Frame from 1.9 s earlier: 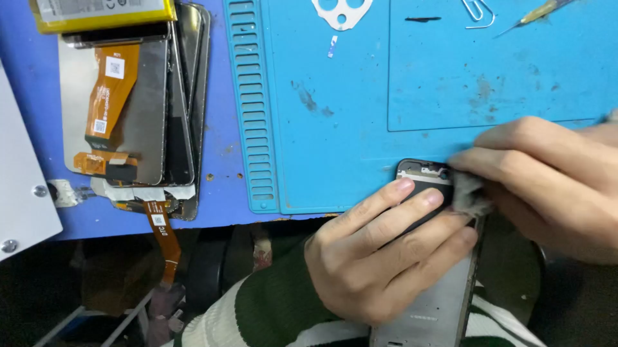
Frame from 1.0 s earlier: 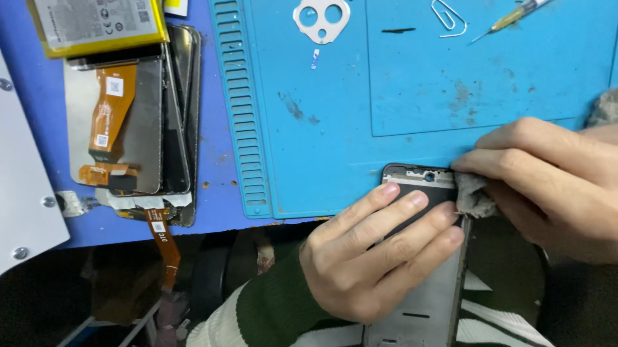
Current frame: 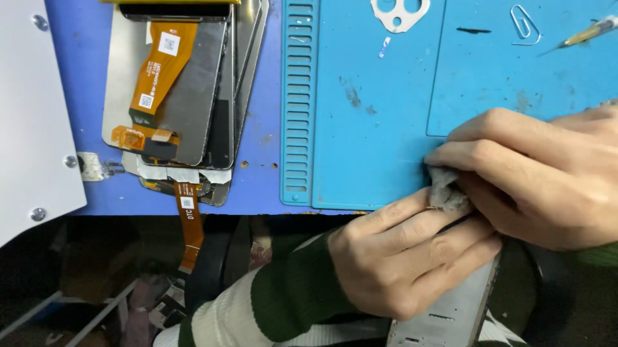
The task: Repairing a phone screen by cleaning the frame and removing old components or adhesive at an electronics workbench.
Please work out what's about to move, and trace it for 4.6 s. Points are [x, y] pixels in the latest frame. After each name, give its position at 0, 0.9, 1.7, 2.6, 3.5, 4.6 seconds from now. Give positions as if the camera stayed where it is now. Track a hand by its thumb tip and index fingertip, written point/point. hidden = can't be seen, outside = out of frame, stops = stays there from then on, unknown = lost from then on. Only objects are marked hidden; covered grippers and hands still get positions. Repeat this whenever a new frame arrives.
phone frame without screen: [454, 265] [450, 268] [459, 267] [463, 270] [497, 269] [476, 295]
gray cleaning cloth: [445, 188] [475, 193] [477, 194] [520, 207] [578, 214] [556, 212]
left hand: [472, 259]/[499, 237] [468, 260]/[498, 238] [474, 261]/[510, 237] [480, 264]/[507, 248] [505, 251]/[528, 240] [494, 282]/[508, 263]
right hand: [466, 143]/[438, 148] [495, 149]/[464, 159] [484, 164]/[460, 161] [525, 184]/[496, 171] [588, 180]/[565, 164] [563, 203]/[534, 177]

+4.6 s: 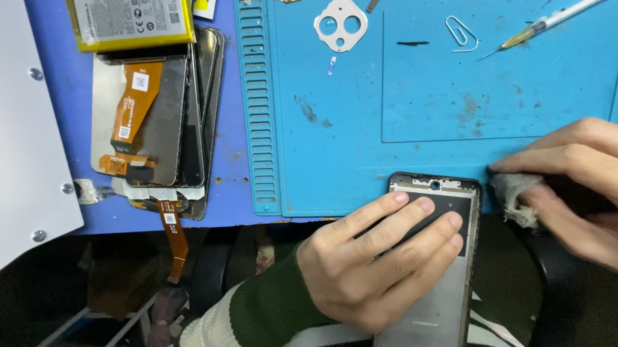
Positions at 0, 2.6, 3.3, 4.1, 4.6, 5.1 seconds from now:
phone frame without screen: [428, 272] [455, 257] [439, 270] [404, 281] [411, 296] [402, 291]
gray cleaning cloth: [517, 196] outside outside outside hidden hidden
metal scalpel: hidden outside outside outside [614, 222] [550, 248]
left hand: [439, 257]/[457, 241] [479, 256]/[502, 244] [443, 267]/[479, 242] [416, 267]/[438, 261] [450, 264]/[448, 278] [423, 291]/[443, 282]
right hand: [524, 187]/[495, 164] outside outside unknown

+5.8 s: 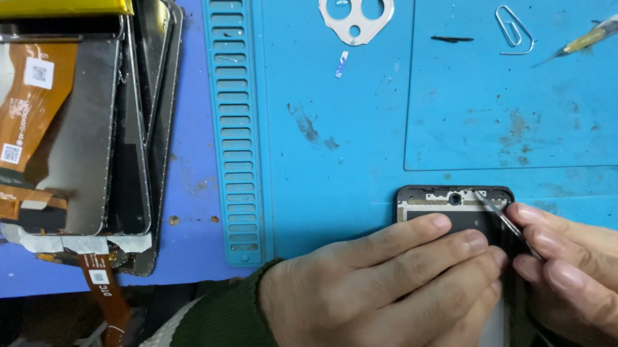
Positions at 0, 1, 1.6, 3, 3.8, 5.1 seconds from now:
phone frame without screen: [456, 294] [456, 303] [460, 311] [473, 317] stops
left hand: [480, 298]/[497, 283] [483, 314]/[501, 287] [494, 309]/[511, 290] [493, 330]/[516, 300] [495, 326]/[512, 298] [490, 318]/[514, 295]
right hand: [560, 283]/[535, 236] [553, 292]/[526, 235] [565, 274]/[538, 228] [544, 286]/[515, 226] [542, 282]/[513, 227] [552, 280]/[523, 228]

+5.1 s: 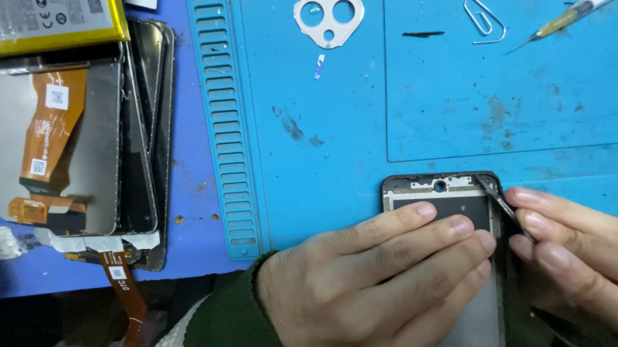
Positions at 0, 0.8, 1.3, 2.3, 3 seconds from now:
right hand: [554, 265]/[523, 214] [542, 261]/[514, 209] [543, 263]/[512, 212] [533, 282]/[527, 222] [536, 269]/[516, 210]

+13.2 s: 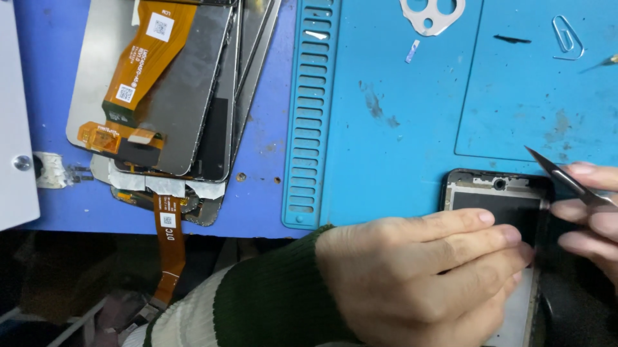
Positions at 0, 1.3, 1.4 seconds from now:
phone frame without screen: [486, 281] [460, 287] [464, 286]
metal scalpel: [584, 190] [531, 237] [526, 242]
left hand: [499, 296]/[510, 279] [431, 273]/[462, 263] [433, 269]/[461, 262]

